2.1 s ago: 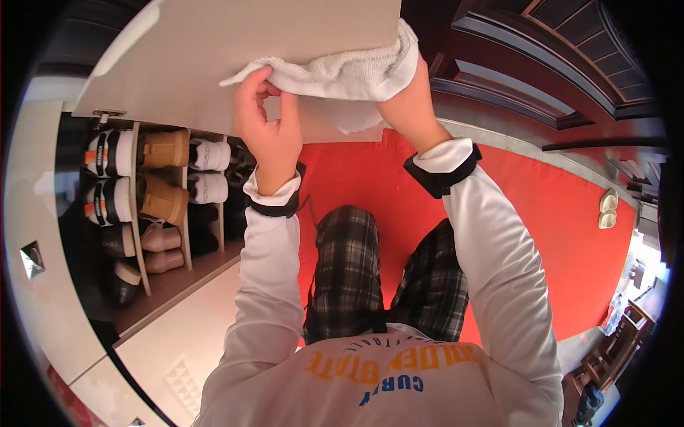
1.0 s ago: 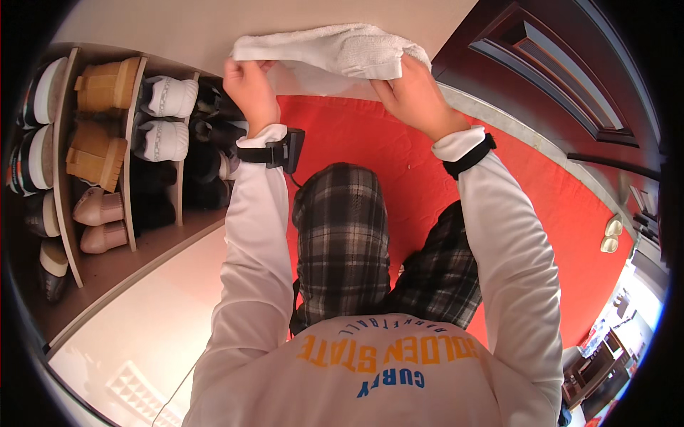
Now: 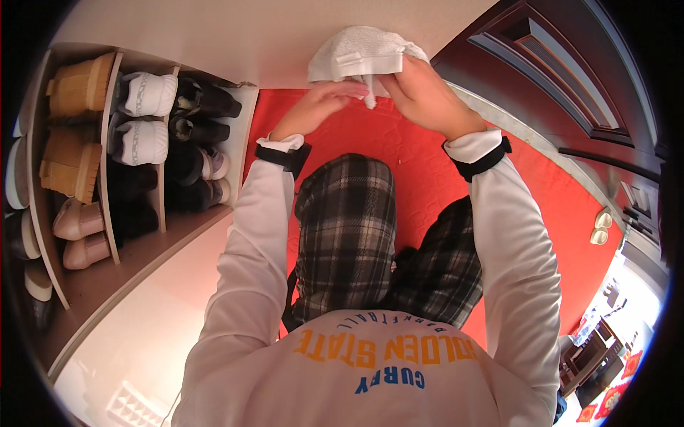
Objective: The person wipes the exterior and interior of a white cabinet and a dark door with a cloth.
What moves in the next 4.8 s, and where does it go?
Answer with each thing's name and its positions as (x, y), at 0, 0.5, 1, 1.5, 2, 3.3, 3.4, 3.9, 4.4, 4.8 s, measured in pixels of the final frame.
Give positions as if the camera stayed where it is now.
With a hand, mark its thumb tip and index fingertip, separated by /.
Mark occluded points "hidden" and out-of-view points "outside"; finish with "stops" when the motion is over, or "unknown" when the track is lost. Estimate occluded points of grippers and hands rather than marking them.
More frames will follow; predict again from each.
white cleaning cloth: (361, 56) (366, 67) (356, 78) (400, 85) (305, 50) (293, 79) (296, 80) (268, 61) (201, 36) outside
white cabinet door: (280, 30) (280, 30) (280, 30) (336, 35) (379, 20) (332, 10) stops
left hand: (349, 95)/(362, 91) (335, 84)/(336, 83) (328, 91)/(324, 85) (393, 109)/(393, 105) (279, 73)/(271, 78) (279, 83)/(276, 76) (275, 85)/(270, 79) (228, 60)/(233, 49) (183, 24)/(176, 25) unknown
right hand: (380, 76)/(376, 64) (403, 78)/(413, 70) (389, 90)/(393, 87) (414, 92)/(414, 90) (346, 68)/(350, 60) (322, 89)/(315, 83) (323, 89)/(317, 83) (328, 71)/(329, 65) (292, 44)/(283, 30) outside

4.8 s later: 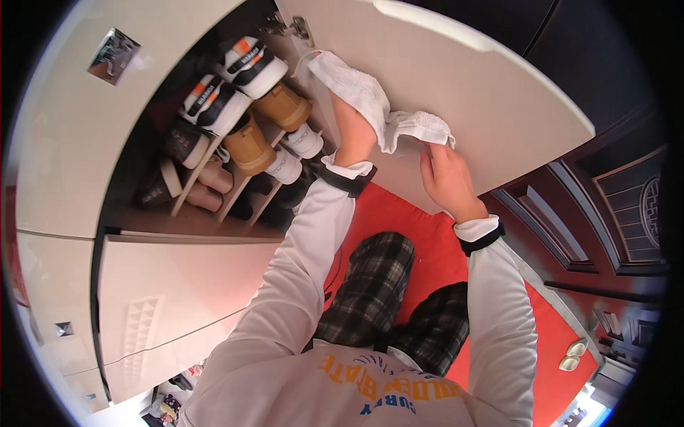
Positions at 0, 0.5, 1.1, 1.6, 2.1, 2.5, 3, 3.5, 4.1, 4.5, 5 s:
white cleaning cloth: (379, 112) (382, 72) (464, 154) (393, 281) (265, 305) (248, 279) (204, 235) (178, 199) (91, 171) (96, 186) (96, 231)
white cabinet door: (444, 101) (444, 101) (413, 158) (349, 135) (318, 134) (316, 124) (291, 133) (253, 154) (245, 215) stops
white cabinet drawer: (112, 58) (112, 58) (112, 58) (112, 58) (112, 58) (112, 58) (112, 58) (112, 58) (110, 74) (118, 76) (99, 85)
left hand: (375, 82)/(361, 81) (329, 48)/(314, 35) (394, 186)/(387, 153) (362, 263)/(353, 228) (238, 331)/(237, 277) (207, 304)/(209, 258) (187, 286)/(173, 247) (160, 274)/(153, 256) (87, 248)/(55, 211) (83, 253)/(65, 221) (86, 283)/(72, 248)
right hand: (425, 157)/(427, 147) (446, 124)/(455, 96) (522, 131)/(522, 114) (432, 247)/(422, 229) (289, 264)/(268, 250) (293, 235)/(266, 217) (236, 185)/(208, 157) (205, 141)/(190, 106) (142, 83)/(110, 62) (152, 88)/(122, 56) (142, 121)/(113, 69)

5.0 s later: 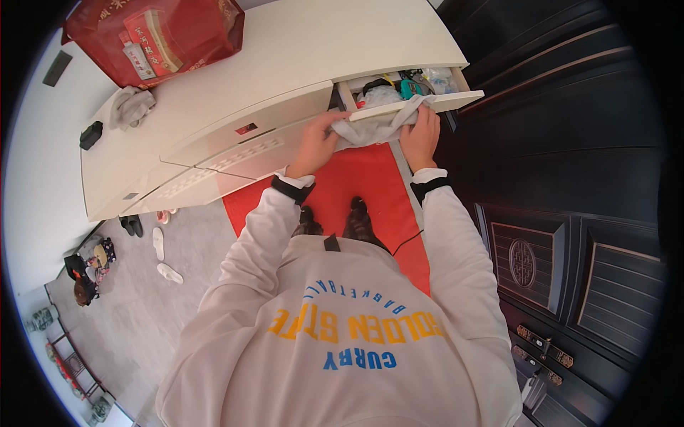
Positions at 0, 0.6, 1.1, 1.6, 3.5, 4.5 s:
white cleaning cloth: (377, 127) (347, 134) (372, 132) (417, 114) (390, 91) (461, 79)
white cabinet drawer: (411, 100) (412, 100) (412, 100) (412, 100) (393, 82) (387, 88)
left hand: (337, 128)/(347, 114) (320, 127)/(321, 124) (332, 130)/(329, 123) (365, 110)/(370, 98) (348, 103)/(355, 78) (455, 88)/(463, 78)
right hand: (410, 120)/(417, 102) (372, 140)/(371, 117) (412, 124)/(416, 103) (451, 109)/(460, 91) (426, 83)/(426, 73) (469, 81)/(470, 74)

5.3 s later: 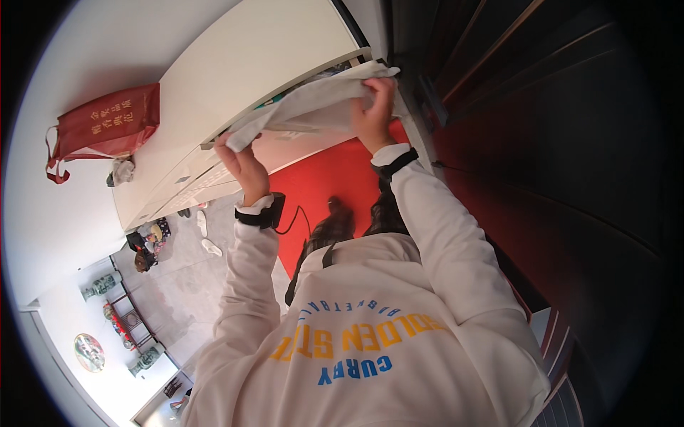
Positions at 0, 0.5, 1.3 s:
white cleaning cloth: (310, 106) (318, 101) (262, 143)
left hand: (236, 136)/(238, 130) (251, 135)/(258, 130) (249, 178)/(246, 181)
right hand: (357, 94)/(364, 80) (364, 84)/(375, 69) (265, 130)/(262, 121)

